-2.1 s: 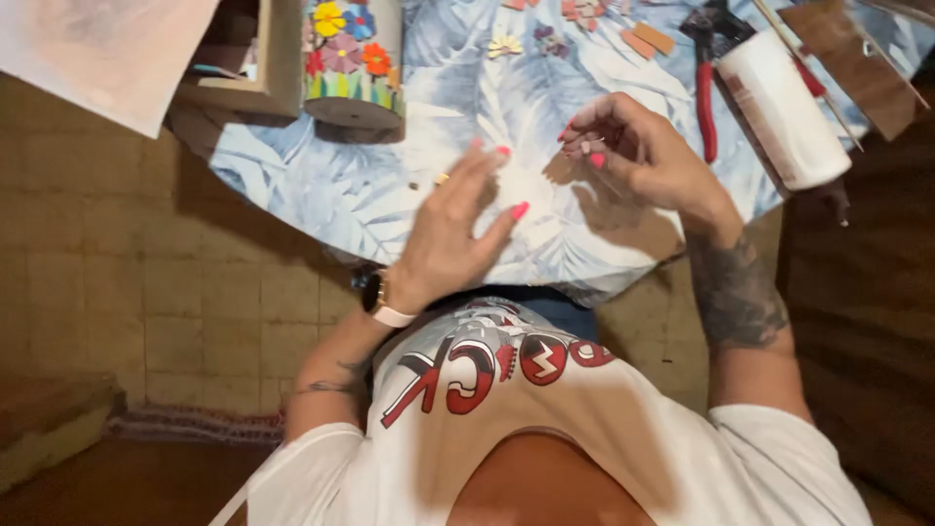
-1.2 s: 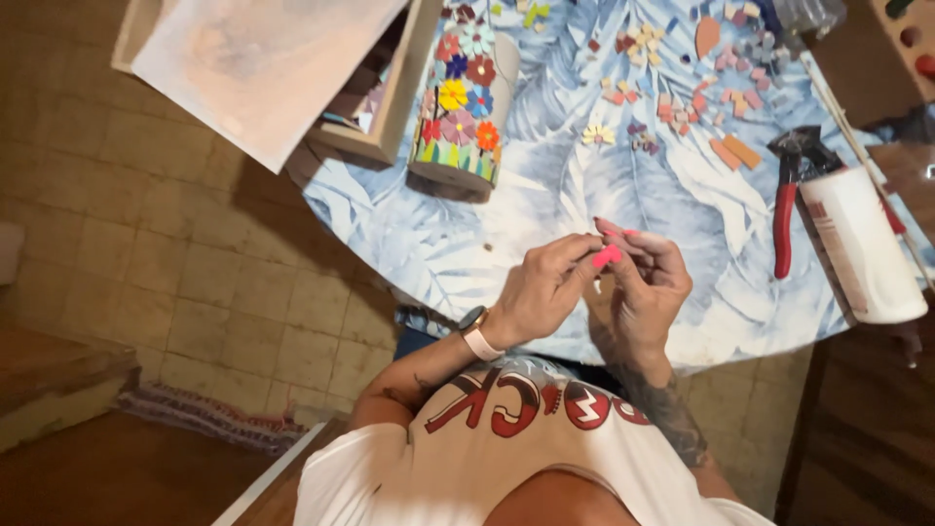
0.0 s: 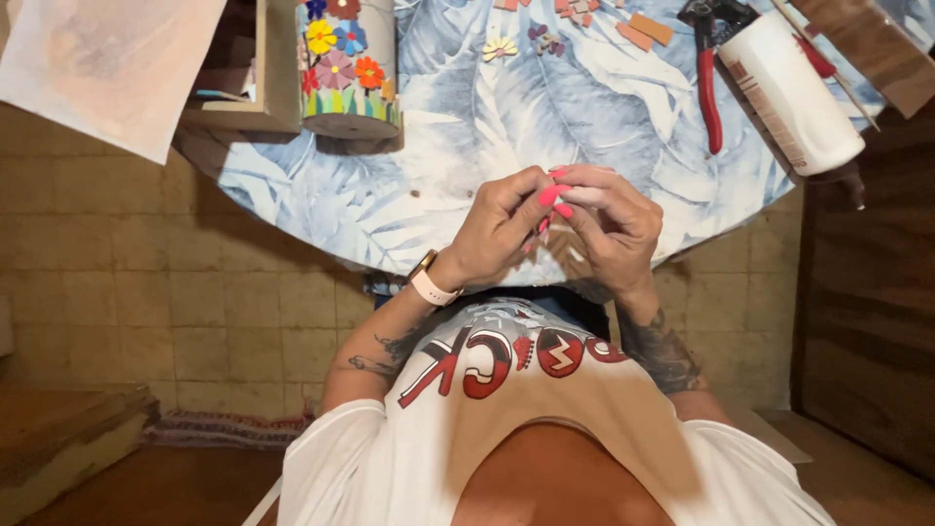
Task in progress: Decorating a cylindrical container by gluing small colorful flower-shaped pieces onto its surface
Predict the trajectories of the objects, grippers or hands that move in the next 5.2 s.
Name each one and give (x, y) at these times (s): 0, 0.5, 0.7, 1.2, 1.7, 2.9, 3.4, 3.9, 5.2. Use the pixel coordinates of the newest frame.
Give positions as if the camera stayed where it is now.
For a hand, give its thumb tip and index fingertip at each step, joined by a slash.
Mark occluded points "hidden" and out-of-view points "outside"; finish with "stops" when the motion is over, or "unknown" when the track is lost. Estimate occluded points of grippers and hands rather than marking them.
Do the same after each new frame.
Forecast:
red-handled tile nippers: (716, 47) (721, 21) (723, 19) (847, 57) (673, 136) (714, 324) (719, 334) (728, 335) (731, 342)
small pale blue tile piece: (561, 199) hidden hidden hidden hidden (702, 281) (709, 292) (706, 292) (701, 299)
left hand: (554, 184)/(553, 215) (560, 211)/(547, 238) (555, 218)/(539, 245) (559, 186)/(562, 210) (552, 173)/(555, 201) (703, 269)/(686, 287) (708, 281)/(695, 298) (706, 284)/(692, 295) (702, 290)/(680, 297)
right hand: (550, 203)/(559, 195) (687, 73)/(721, 68) (698, 53)/(719, 66) (838, 108)/(852, 163) (645, 176)/(650, 166) (707, 367)/(730, 328) (724, 377)/(731, 351) (731, 372)/(749, 328) (747, 379)/(742, 346)

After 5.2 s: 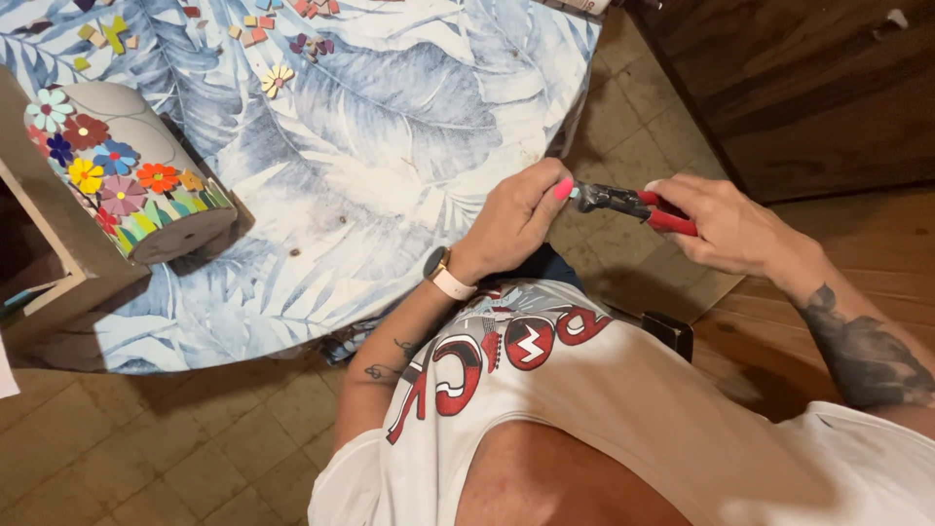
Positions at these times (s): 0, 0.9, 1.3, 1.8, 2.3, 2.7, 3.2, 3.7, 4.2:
right hand: (667, 227)/(647, 203) (669, 224)/(670, 218) (673, 229)/(651, 201) (675, 230)/(650, 196) (663, 224)/(651, 198) (666, 220)/(660, 206) (667, 225)/(649, 197) (677, 227)/(651, 202) (670, 218)/(662, 208)

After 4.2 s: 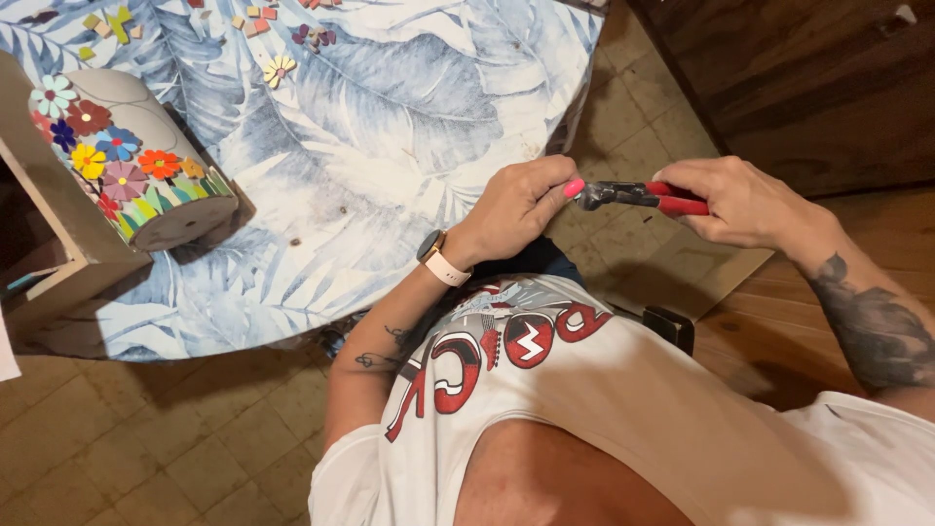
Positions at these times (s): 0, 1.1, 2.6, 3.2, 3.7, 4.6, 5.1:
red-handled tile nippers: (644, 194) (514, 32) stops
worn sandpaper sheet: (6, 359) outside (392, 167) (377, 163) stops
small pale blue tile piece: hidden hidden hidden (308, 179) (316, 169) (326, 186) (359, 207)
left hand: (576, 184)/(561, 199) outside/(11, 405) (295, 290)/(297, 303) (297, 184)/(330, 183) (306, 183)/(333, 172) (331, 198)/(316, 184) (411, 268)/(384, 245)
right hand: (674, 209)/(666, 199) (96, 82)/(95, 83) (521, 150)/(518, 132) (318, 182)/(297, 170) (319, 163)/(310, 166) (329, 165)/(353, 203) (411, 192)/(433, 187)

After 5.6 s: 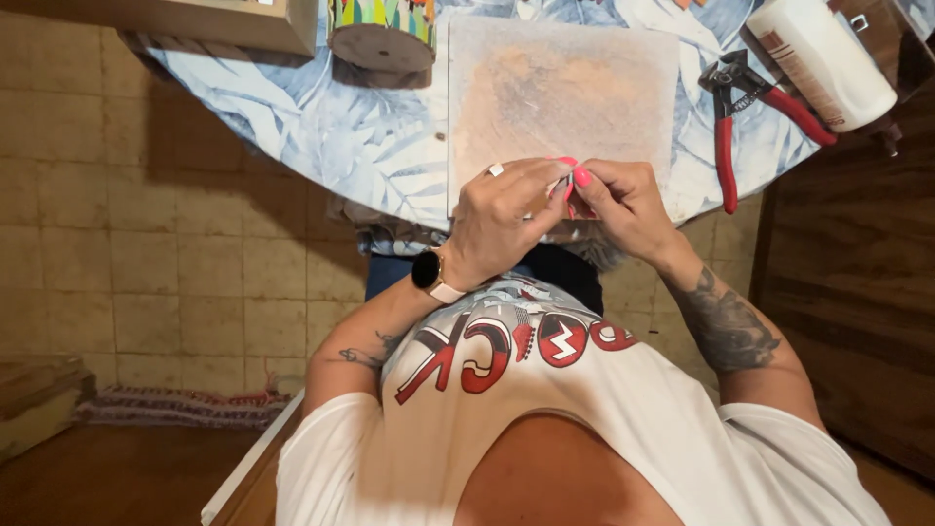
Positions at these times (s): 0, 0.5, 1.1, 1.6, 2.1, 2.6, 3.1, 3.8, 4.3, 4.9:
small pale blue tile piece: (570, 178) (570, 178) (598, 185) (618, 190) (585, 184) hidden hidden hidden (586, 180) hidden
left hand: (570, 190)/(571, 171) (566, 199)/(565, 173) (541, 247)/(542, 183) (587, 206)/(592, 157) (577, 199)/(586, 181) (549, 236)/(549, 189) (551, 250)/(545, 191) (551, 260)/(549, 194) (581, 197)/(594, 165) (577, 214)/(575, 168)
right hand: (574, 173)/(580, 214) (575, 171)/(582, 193) (486, 76)/(504, 81) (626, 193)/(629, 207) (594, 179)/(602, 209) (615, 181)/(625, 189) (564, 166)/(577, 169) (602, 173)/(605, 171) (592, 181)/(596, 199) (606, 181)/(614, 181)

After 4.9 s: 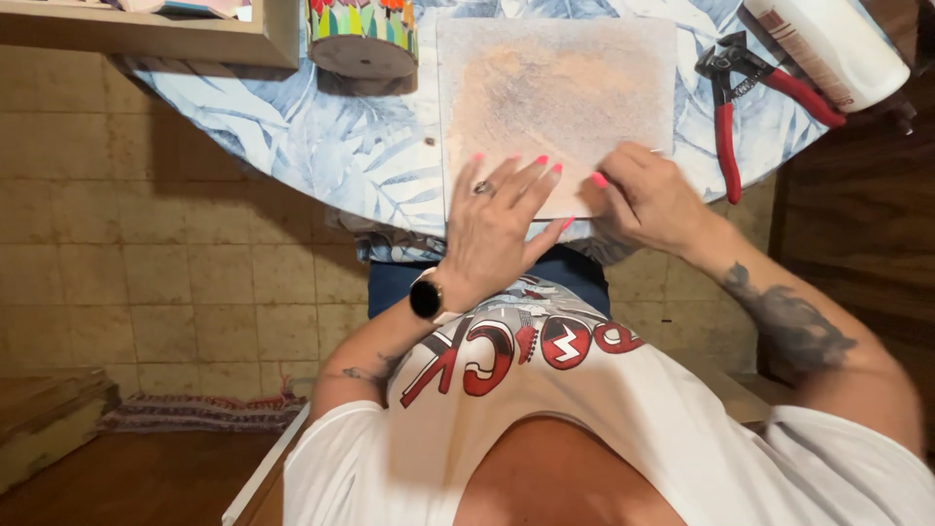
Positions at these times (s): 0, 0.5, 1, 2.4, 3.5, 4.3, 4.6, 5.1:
small pale blue tile piece: hidden hidden hidden (569, 186) hidden (571, 179) (557, 178) (552, 176)
left hand: (566, 219)/(561, 172) (535, 255)/(532, 196) (533, 260)/(534, 194) (565, 204)/(565, 180) (531, 251)/(526, 188) (560, 200)/(556, 158) (552, 196)/(561, 169) (547, 192)/(550, 175)
right hand: (596, 181)/(605, 180) (460, 75)/(480, 82) (504, 117)/(512, 111) (572, 182)/(580, 201) (510, 120)/(523, 129) (578, 178)/(582, 197) (561, 174)/(568, 196) (557, 170)/(567, 197)

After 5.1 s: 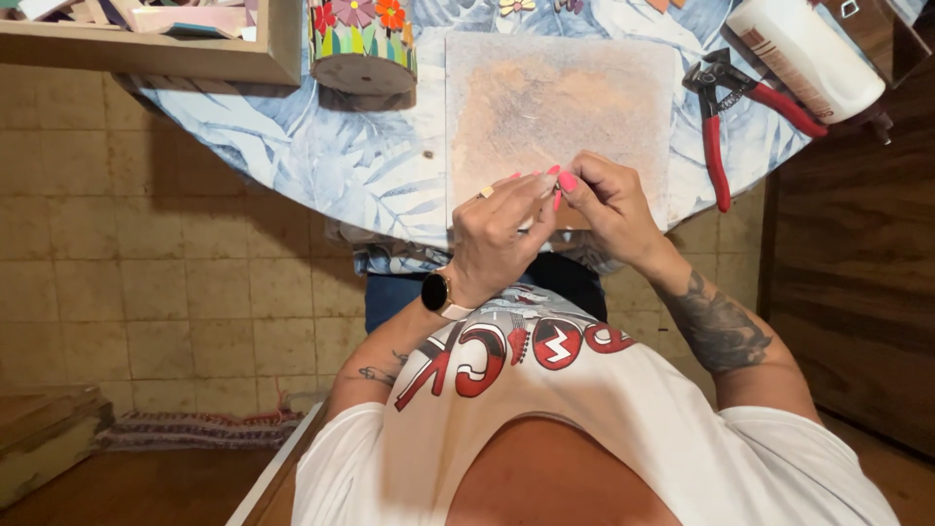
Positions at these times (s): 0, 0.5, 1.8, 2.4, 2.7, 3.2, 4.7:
small pale blue tile piece: (557, 183) hidden (556, 151) (550, 155) (553, 154) (567, 159) hidden
left hand: (552, 198)/(555, 181) (536, 237)/(534, 186) (555, 162)/(562, 135) (554, 170)/(565, 132) (556, 171)/(566, 140) (553, 171)/(556, 157) (597, 179)/(595, 176)
right hand: (561, 177)/(570, 203) (491, 110)/(509, 119) (566, 144)/(551, 180) (560, 152)/(547, 187) (574, 155)/(549, 192) (578, 154)/(576, 147) (592, 187)/(592, 183)

